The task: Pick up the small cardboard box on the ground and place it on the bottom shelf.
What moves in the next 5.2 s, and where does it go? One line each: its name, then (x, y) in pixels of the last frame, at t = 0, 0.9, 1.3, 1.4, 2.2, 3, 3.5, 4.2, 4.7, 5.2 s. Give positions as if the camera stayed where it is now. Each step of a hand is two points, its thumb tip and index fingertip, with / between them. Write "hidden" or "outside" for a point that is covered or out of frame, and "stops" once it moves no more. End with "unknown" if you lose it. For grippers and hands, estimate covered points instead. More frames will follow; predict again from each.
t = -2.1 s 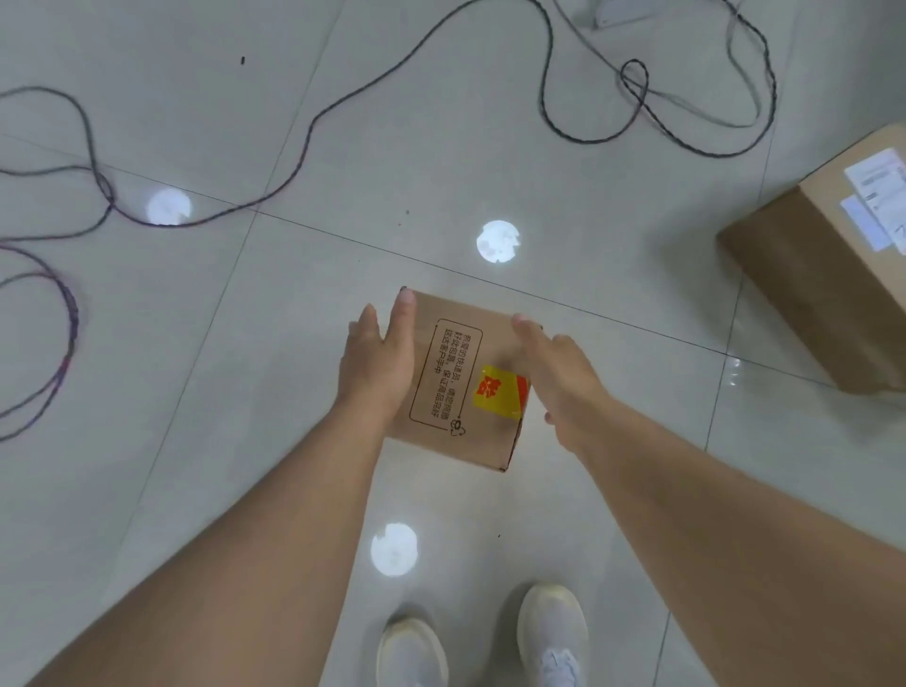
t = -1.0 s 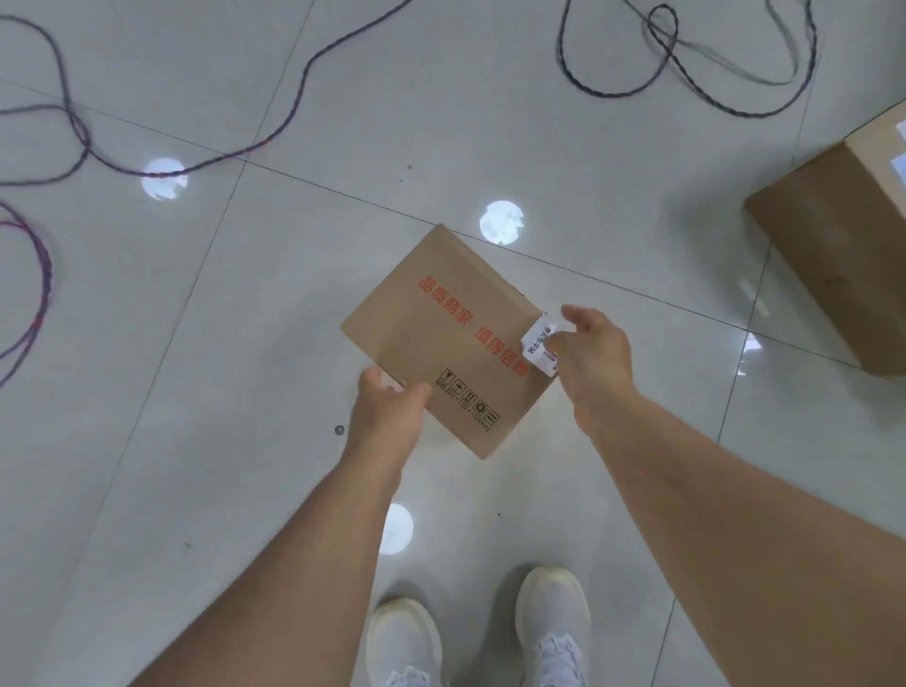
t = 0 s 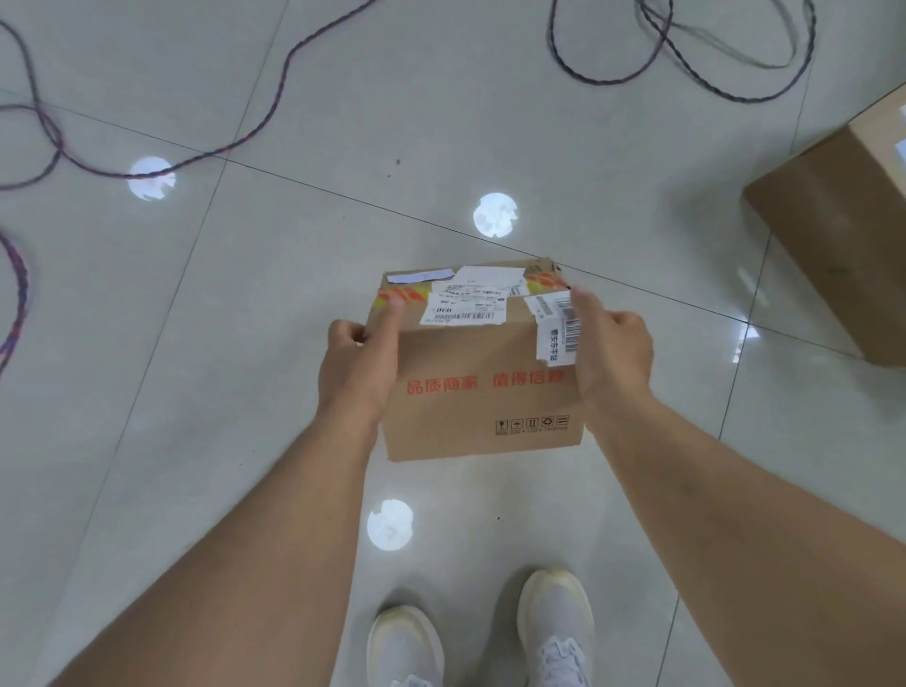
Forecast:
small cardboard box with red and yellow tape: (478, 360) (473, 356) (521, 305) (536, 292) hidden hidden hidden hidden hidden hidden
left hand: (396, 298)/(384, 334) (444, 439)/(408, 383) (469, 418)/(431, 333) (483, 426)/(432, 322) unknown
right hand: (575, 296)/(568, 318) (563, 401)/(551, 398) (616, 396)/(628, 352) (651, 409)/(655, 345) unknown

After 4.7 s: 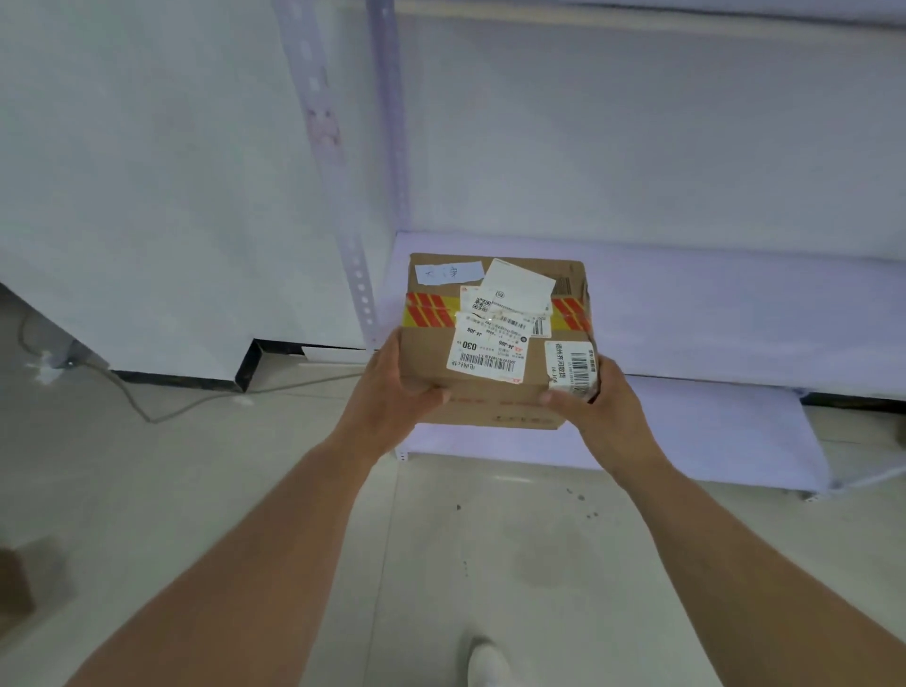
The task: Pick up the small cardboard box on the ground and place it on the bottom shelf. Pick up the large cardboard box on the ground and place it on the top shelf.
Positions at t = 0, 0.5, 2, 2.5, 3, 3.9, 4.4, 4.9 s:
small cardboard box with red and yellow tape: (497, 340) (510, 315) (505, 262) (505, 262) hidden hidden hidden hidden
left hand: (447, 389)/(420, 327) (470, 352)/(448, 307) (465, 292)/(419, 246) (321, 371)/(315, 370) outside outside outside outside
right hand: (539, 392)/(563, 354) (550, 356)/(565, 323) (548, 301)/(585, 271) (401, 341)/(419, 359) outside outside outside outside

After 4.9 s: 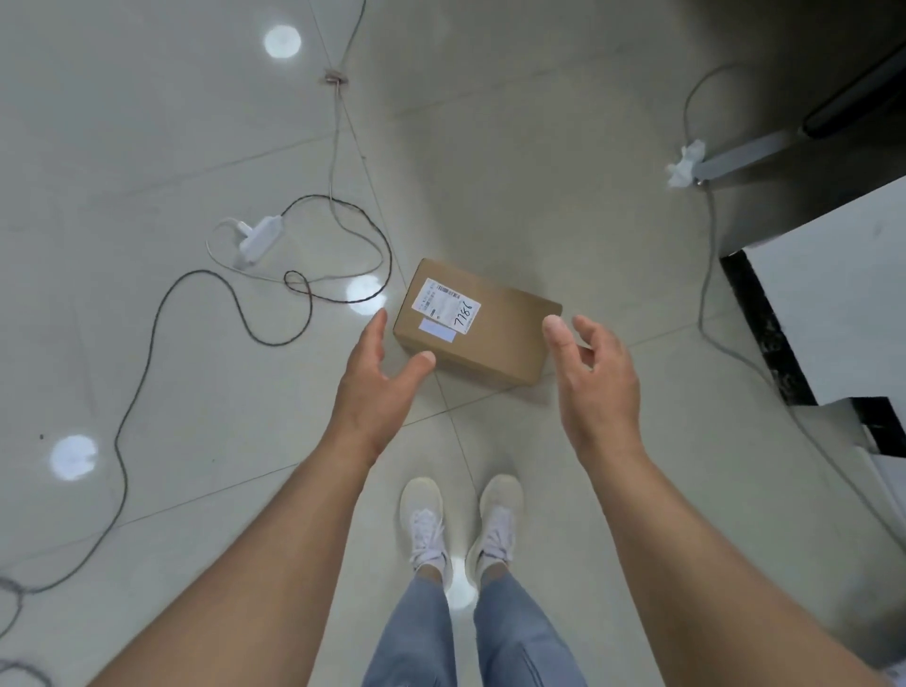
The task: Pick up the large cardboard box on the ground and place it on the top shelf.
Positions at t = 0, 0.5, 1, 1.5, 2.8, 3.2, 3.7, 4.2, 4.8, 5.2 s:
large cardboard box with white label: (477, 323) (477, 323) (477, 323) (479, 334) (481, 336) (525, 315) (680, 382) outside hidden hidden
left hand: (426, 350)/(380, 300) (442, 350)/(406, 321) (451, 331)/(416, 300) (424, 335)/(400, 334) (424, 360)/(395, 333) (441, 341)/(411, 296) (550, 433)/(494, 342) unknown
right hand: (552, 319)/(572, 312) (519, 328)/(537, 330) (505, 334)/(540, 331) (524, 351)/(558, 358) (535, 363)/(567, 339) (599, 376)/(644, 353) (846, 534)/outside unknown

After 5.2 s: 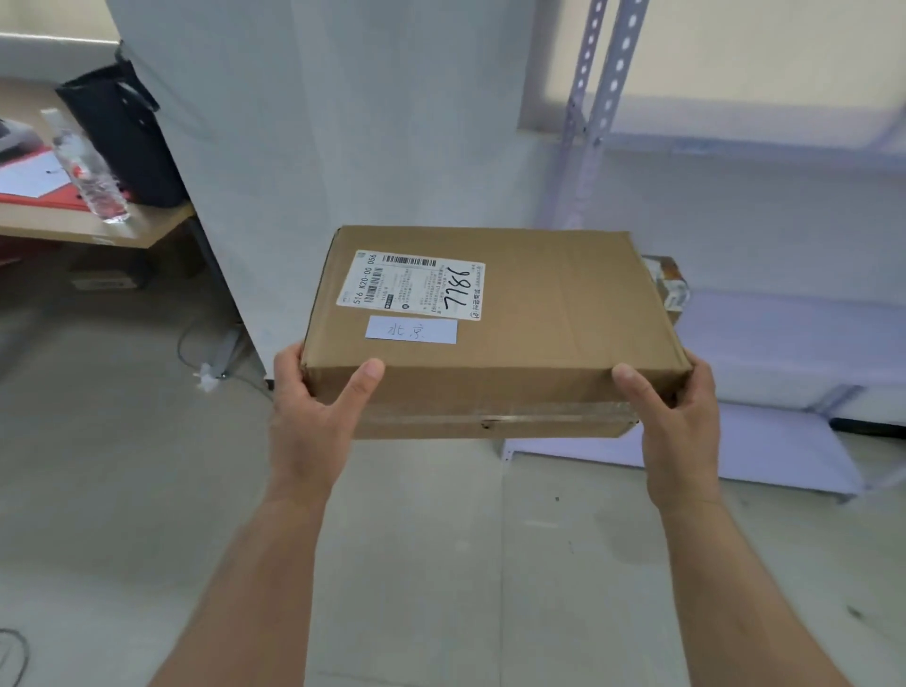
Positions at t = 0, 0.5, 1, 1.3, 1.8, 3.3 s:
large cardboard box with white label: (491, 330) (743, 258) (819, 153) (859, 113) (899, 58) (786, 58)
left hand: (377, 366)/(329, 338) (609, 268)/(565, 246) (703, 147)/(660, 135) (751, 103)/(703, 95) (815, 41)/(759, 44) (724, 54)/(680, 21)
right hand: (618, 368)/(655, 342) (897, 300)/outside outside outside outside (861, 62)/(896, 43)

